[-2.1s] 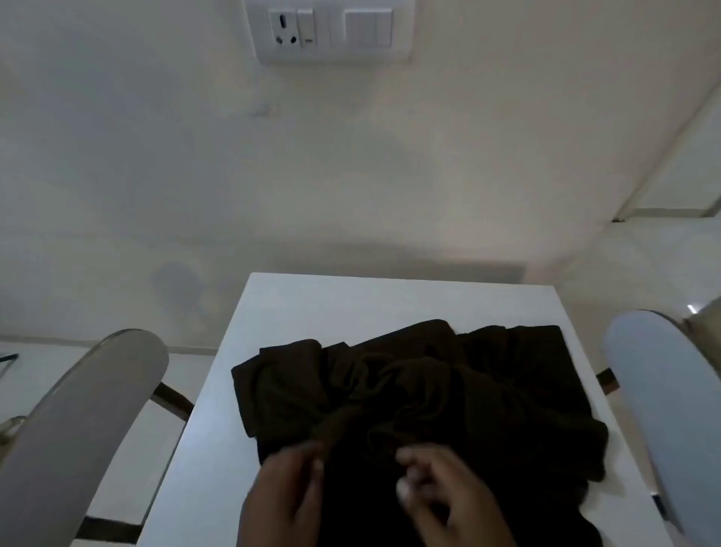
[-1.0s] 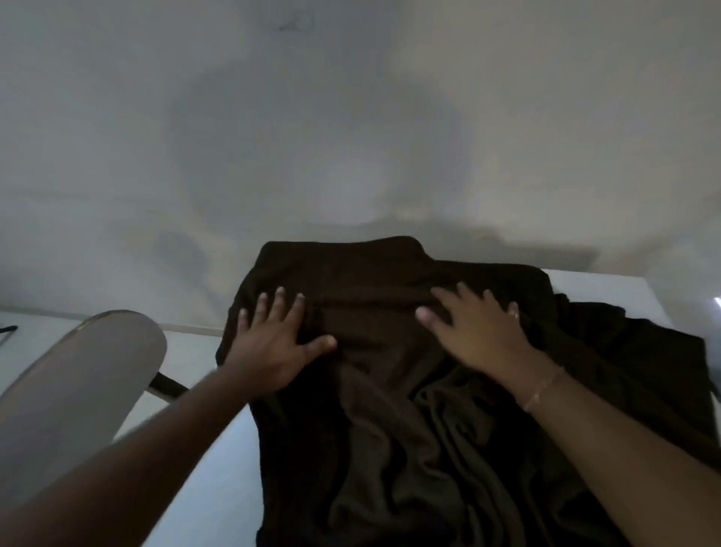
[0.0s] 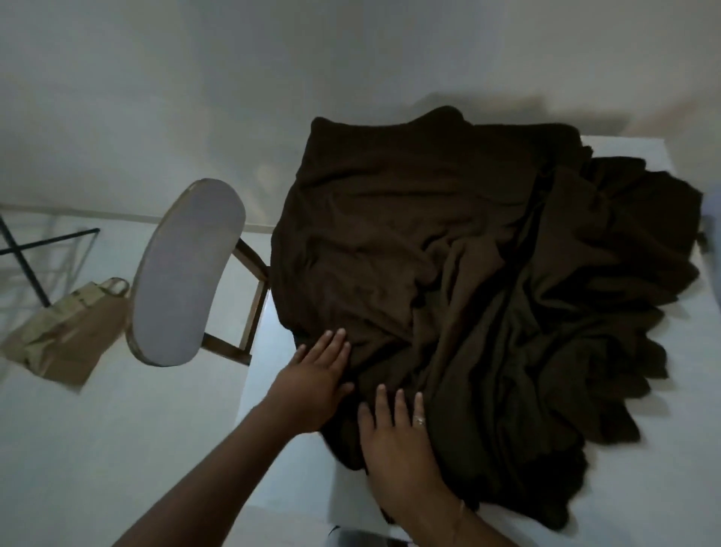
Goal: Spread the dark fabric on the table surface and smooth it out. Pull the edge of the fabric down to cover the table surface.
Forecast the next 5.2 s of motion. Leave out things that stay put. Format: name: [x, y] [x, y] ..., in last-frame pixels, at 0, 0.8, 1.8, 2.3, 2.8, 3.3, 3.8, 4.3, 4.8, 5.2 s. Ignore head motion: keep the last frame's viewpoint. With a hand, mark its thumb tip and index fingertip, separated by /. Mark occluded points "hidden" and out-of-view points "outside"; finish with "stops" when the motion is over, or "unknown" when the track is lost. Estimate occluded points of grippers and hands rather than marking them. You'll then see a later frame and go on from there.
dark brown fabric: [473, 299] [446, 344] [513, 259] [490, 232] [486, 234] [447, 239] [456, 237] [461, 240] [481, 273] [488, 350]
left hand: [350, 379]/[345, 342] [320, 484]/[296, 413] [517, 260]/[510, 255] [503, 170]/[495, 152] [465, 160]/[439, 142] [371, 153]/[350, 137] [355, 136]/[340, 126] [351, 134]/[333, 123] [348, 262]/[318, 238] [328, 375]/[299, 339]
right hand: [365, 458]/[364, 401] [490, 481]/[508, 437] [659, 297]/[655, 302] [618, 185]/[627, 171] [590, 178]/[601, 158] [577, 175]/[594, 151] [580, 149]/[596, 129] [596, 148]/[612, 131] [596, 266]/[614, 244] [555, 377]/[573, 343]

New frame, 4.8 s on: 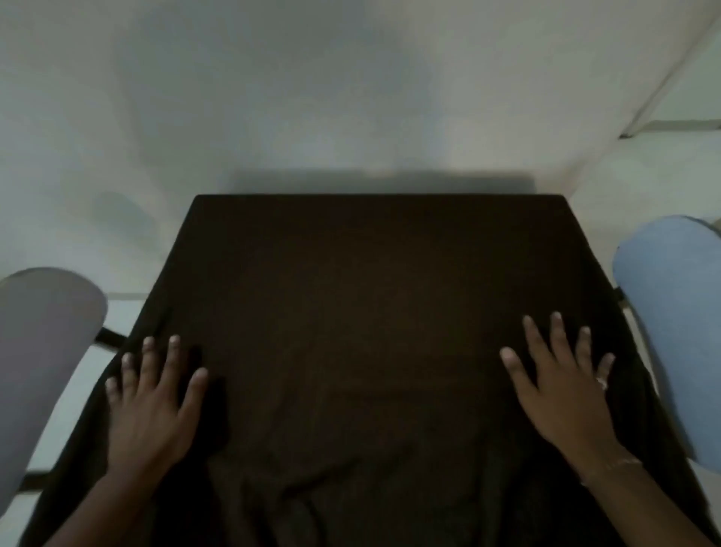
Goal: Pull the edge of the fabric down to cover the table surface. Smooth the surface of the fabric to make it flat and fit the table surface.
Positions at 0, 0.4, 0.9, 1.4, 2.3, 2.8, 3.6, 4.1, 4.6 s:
dark brown fabric: [372, 372] [374, 490] [329, 533] outside [323, 544] outside [334, 492] [349, 480] [362, 466]
left hand: [199, 372]/[169, 338] outside/[115, 501] outside outside outside outside outside outside outside
right hand: [506, 352]/[525, 318] [463, 530]/[488, 462] outside outside outside outside outside outside outside

